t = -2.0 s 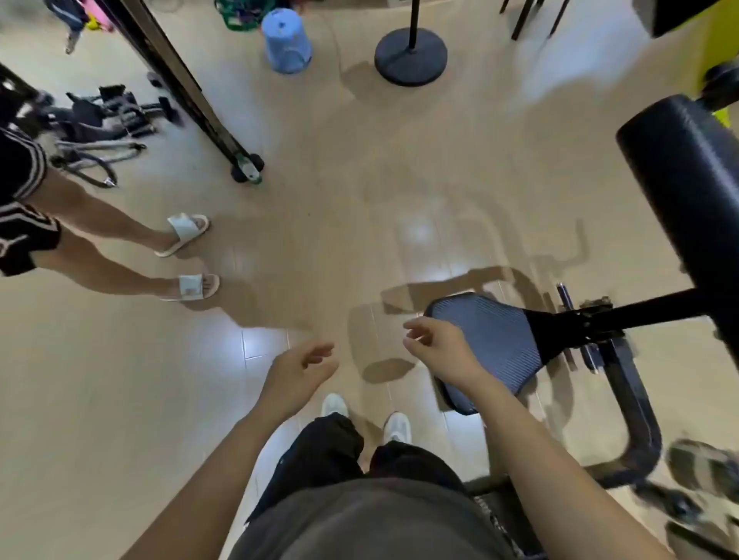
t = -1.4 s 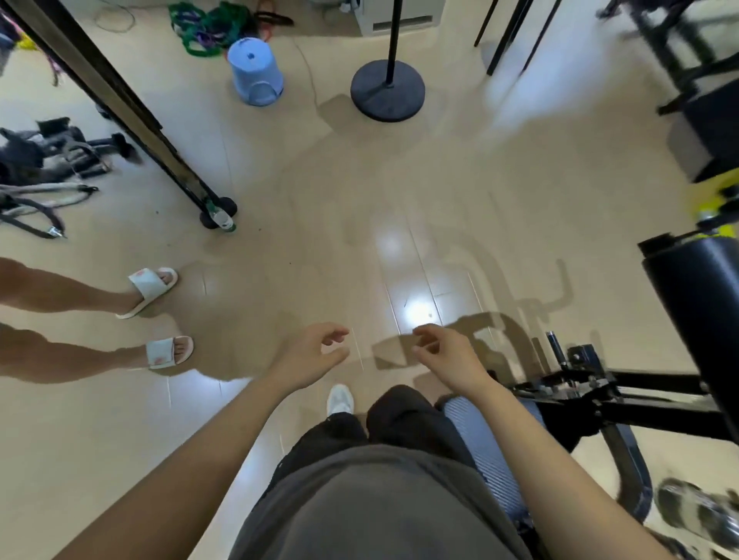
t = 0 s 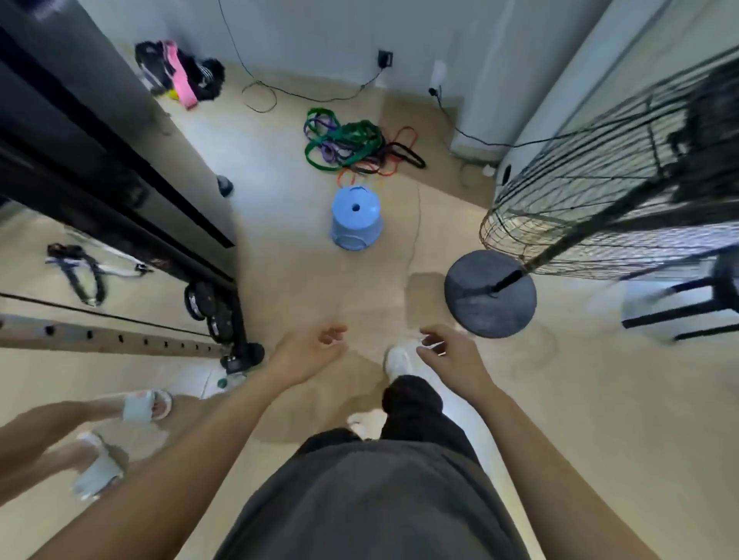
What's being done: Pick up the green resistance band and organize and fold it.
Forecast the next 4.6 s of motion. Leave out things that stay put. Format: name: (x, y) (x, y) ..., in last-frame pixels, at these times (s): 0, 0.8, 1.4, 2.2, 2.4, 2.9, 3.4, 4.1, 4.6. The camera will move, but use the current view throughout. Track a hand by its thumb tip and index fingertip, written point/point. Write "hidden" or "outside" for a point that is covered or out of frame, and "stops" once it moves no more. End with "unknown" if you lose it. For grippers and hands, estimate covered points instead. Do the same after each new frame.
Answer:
green resistance band: (343, 139) (343, 139) (343, 139) (343, 139) (347, 142) (346, 135) (349, 110) (340, 102) (347, 99)
purple resistance band: (331, 148) (331, 148) (331, 148) (331, 148) (331, 148) (333, 135) (336, 118) (342, 104) (342, 104)
left hand: (346, 347)/(345, 330) (284, 136)/(287, 132) (331, 39)/(330, 41) (350, 106)/(350, 108) (350, 129)/(350, 128) (341, 117)/(335, 117) (333, 74)/(329, 70) (324, 37)/(318, 36) (332, 58)/(326, 57)
right hand: (421, 352)/(420, 336) (354, 127)/(357, 126) (386, 41)/(385, 43) (370, 105)/(370, 103) (370, 129)/(364, 119) (378, 109)/(379, 108) (388, 101)/(384, 101) (366, 139)/(366, 138) (385, 81)/(382, 81)

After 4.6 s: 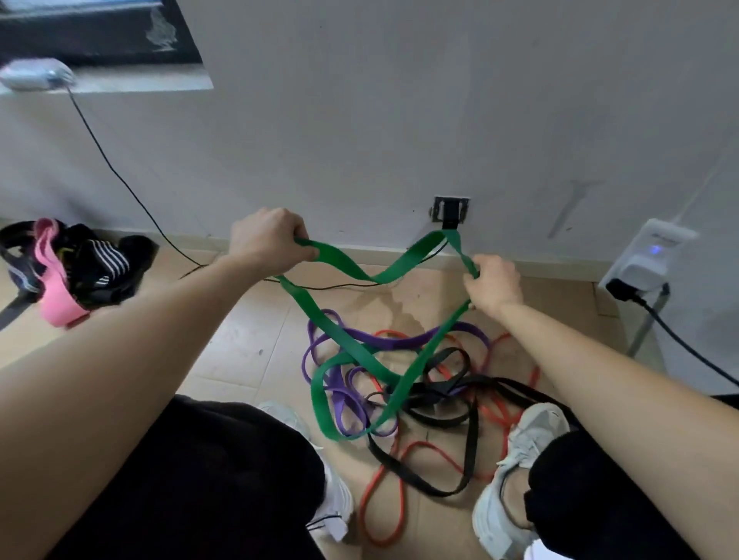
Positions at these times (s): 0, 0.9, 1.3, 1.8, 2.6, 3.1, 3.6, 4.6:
green resistance band: (369, 323) (436, 260) (447, 243) (432, 248) (396, 237) (422, 226) (419, 218) (413, 210)
left hand: (321, 245)/(304, 243) (469, 233)/(459, 203) (444, 218)/(461, 215) (425, 170)/(420, 169) (416, 110)/(437, 100) (466, 185)/(455, 156) (445, 150)/(447, 126) (422, 181)/(410, 169)
right hand: (471, 276)/(462, 274) (490, 107)/(480, 86) (555, 40)/(561, 23) (559, 129)/(551, 119) (432, 93)/(431, 88) (465, 54)/(470, 30) (544, 82)/(544, 75) (474, 85)/(470, 75)

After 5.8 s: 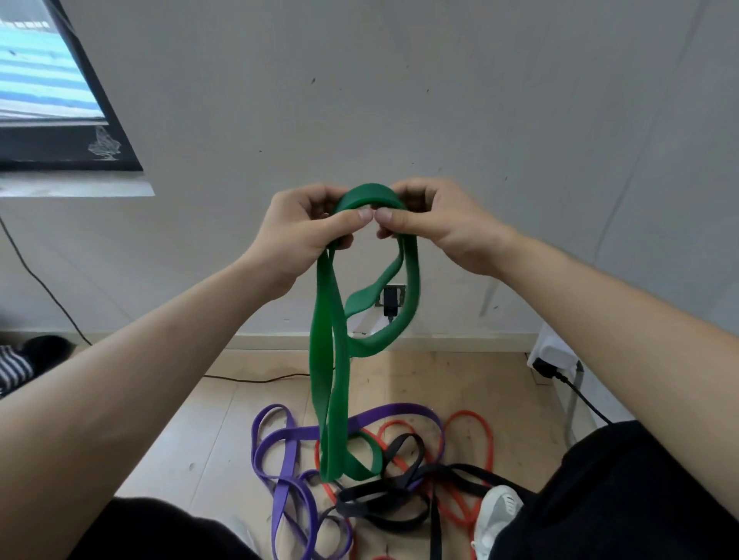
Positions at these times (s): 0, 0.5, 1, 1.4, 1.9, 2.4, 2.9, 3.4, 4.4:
green resistance band: (352, 312) (386, 265) (382, 243) (364, 301) (390, 293) (392, 294) (367, 321) (381, 293) (364, 303)
left hand: (366, 214)/(365, 206) (359, 294)/(354, 283) (346, 206)/(342, 201) (380, 206)/(376, 198) (374, 285)/(370, 269) (372, 243)/(372, 226) (378, 246)/(376, 226) (411, 311)/(401, 285) (383, 279)/(385, 261)
right hand: (376, 218)/(372, 212) (452, 145)/(450, 152) (449, 245)/(444, 231) (379, 249)/(374, 226) (398, 184)/(398, 167) (419, 250)/(412, 231) (392, 237)/(380, 204) (401, 191)/(394, 171) (443, 283)/(426, 238)

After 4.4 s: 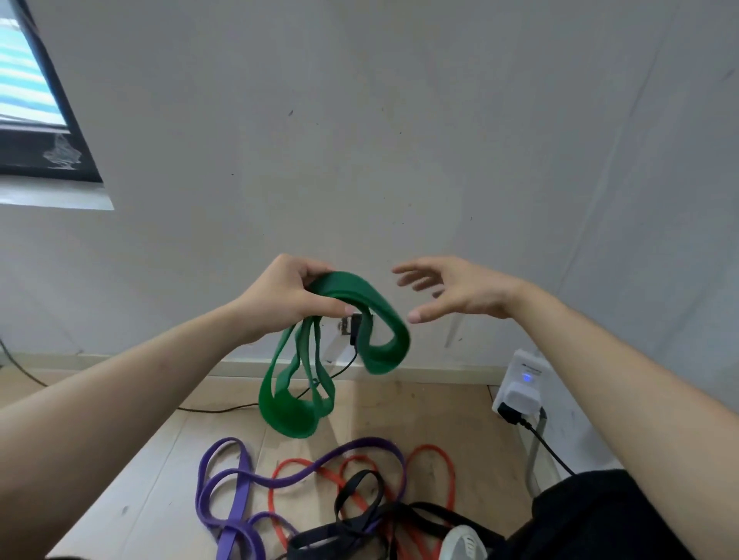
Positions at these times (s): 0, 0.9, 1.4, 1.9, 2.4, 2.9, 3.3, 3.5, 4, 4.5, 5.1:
green resistance band: (329, 335) (333, 334) (353, 307) (331, 320) (327, 299) (313, 208) (286, 8) outside outside outside outside
left hand: (349, 312)/(352, 294) (346, 330)/(330, 316) (355, 324)/(344, 316) (354, 280)/(349, 266) (328, 277)/(325, 248) (284, 118)/(282, 101) outside outside outside outside outside
right hand: (408, 318)/(394, 272) (348, 298)/(343, 280) (394, 231)/(385, 225) (361, 321)/(351, 289) (342, 242)/(336, 225) (336, 132)/(333, 107) outside outside outside outside outside

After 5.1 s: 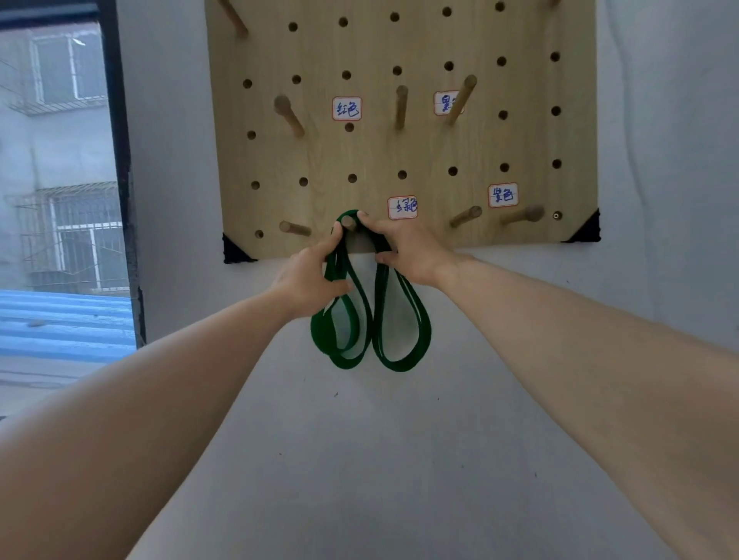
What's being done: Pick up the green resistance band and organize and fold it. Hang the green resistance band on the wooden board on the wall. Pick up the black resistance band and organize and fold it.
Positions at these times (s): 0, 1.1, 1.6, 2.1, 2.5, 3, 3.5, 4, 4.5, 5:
green resistance band: (369, 294) hidden hidden hidden hidden hidden hidden hidden hidden (371, 526)
left hand: (348, 284)/(337, 223) outside outside outside outside outside outside outside outside outside
right hand: (379, 258)/(361, 212) outside outside outside outside outside outside outside outside (418, 539)/outside

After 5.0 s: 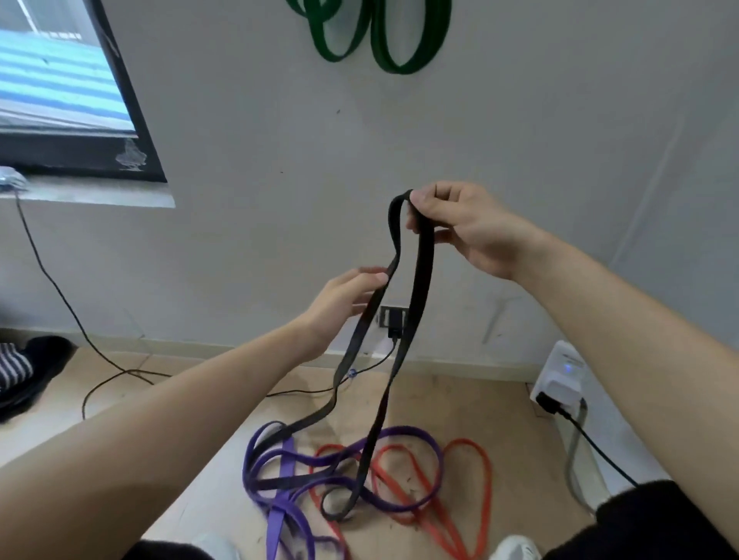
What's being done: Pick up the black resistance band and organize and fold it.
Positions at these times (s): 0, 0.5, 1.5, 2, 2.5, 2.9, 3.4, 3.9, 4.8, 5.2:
black resistance band: (369, 369) (405, 372) (311, 362) (313, 400) (324, 381) (372, 358) (393, 305) (356, 308) (343, 327) (335, 331)
left hand: (387, 278)/(392, 273) (433, 302)/(435, 296) (335, 260)/(339, 265) (344, 330)/(338, 329) (350, 315)/(349, 312) (392, 308)/(391, 293) (401, 276)/(411, 260) (364, 227)/(380, 229) (373, 240)/(382, 240) (344, 227)/(349, 227)
right hand: (410, 198)/(413, 216) (433, 202)/(433, 206) (355, 289)/(359, 266) (353, 321)/(329, 286) (364, 308)/(376, 304) (397, 228)/(402, 243) (505, 176)/(493, 199) (453, 276)/(450, 284) (394, 278)/(388, 266) (422, 331)/(416, 331)

